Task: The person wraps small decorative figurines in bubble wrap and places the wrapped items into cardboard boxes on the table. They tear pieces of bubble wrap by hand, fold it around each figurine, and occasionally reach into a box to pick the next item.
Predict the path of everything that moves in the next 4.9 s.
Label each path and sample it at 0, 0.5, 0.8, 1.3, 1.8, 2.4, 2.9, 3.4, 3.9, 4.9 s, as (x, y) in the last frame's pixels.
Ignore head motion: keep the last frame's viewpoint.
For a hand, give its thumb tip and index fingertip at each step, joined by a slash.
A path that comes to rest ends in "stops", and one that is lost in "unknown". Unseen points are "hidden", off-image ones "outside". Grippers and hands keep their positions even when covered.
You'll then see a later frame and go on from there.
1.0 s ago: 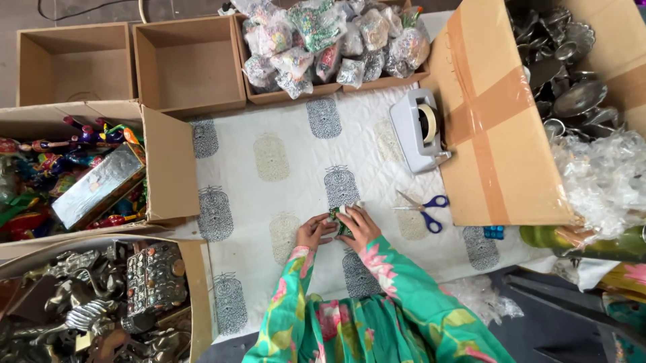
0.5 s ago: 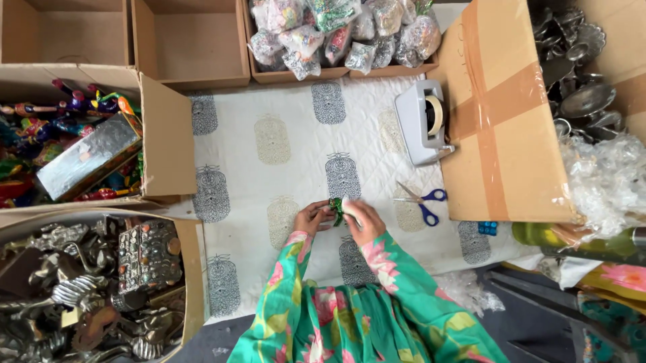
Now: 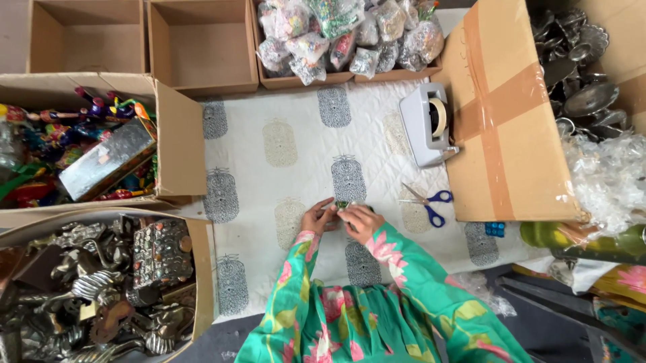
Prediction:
green glittery animal figurine: (342, 207) (338, 213) (343, 214) (353, 211) (364, 207) (353, 215) (349, 212) (354, 202) stops
small white wad of wrap: (342, 213) (344, 205) (345, 199) (338, 216) (357, 205) (366, 200) (370, 198) (344, 204) (366, 195) (381, 206)
right hand: (348, 223)/(342, 211) (339, 221)/(342, 197) (345, 226)/(345, 197) (339, 224)/(335, 214) (366, 214)/(353, 203) (355, 225)/(357, 202) (353, 212)/(352, 199) (352, 219)/(343, 206) (369, 197)/(367, 187) (391, 211)/(382, 205)

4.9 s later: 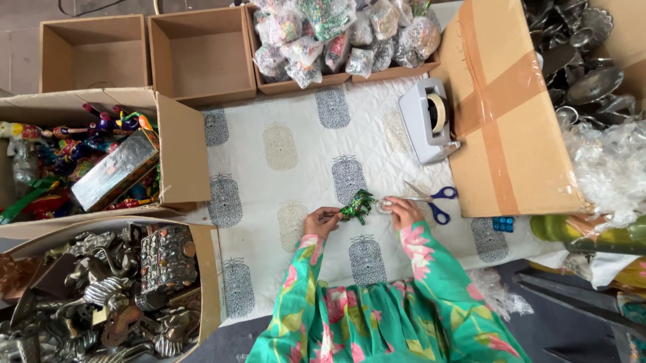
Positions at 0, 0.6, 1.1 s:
small white wad of wrap: (384, 206) (382, 205) (346, 210)
left hand: (341, 214)/(339, 210) (354, 219)/(353, 208) (350, 227)/(340, 196)
right hand: (394, 211)/(384, 205) (392, 213)/(383, 205) (361, 219)/(352, 216)

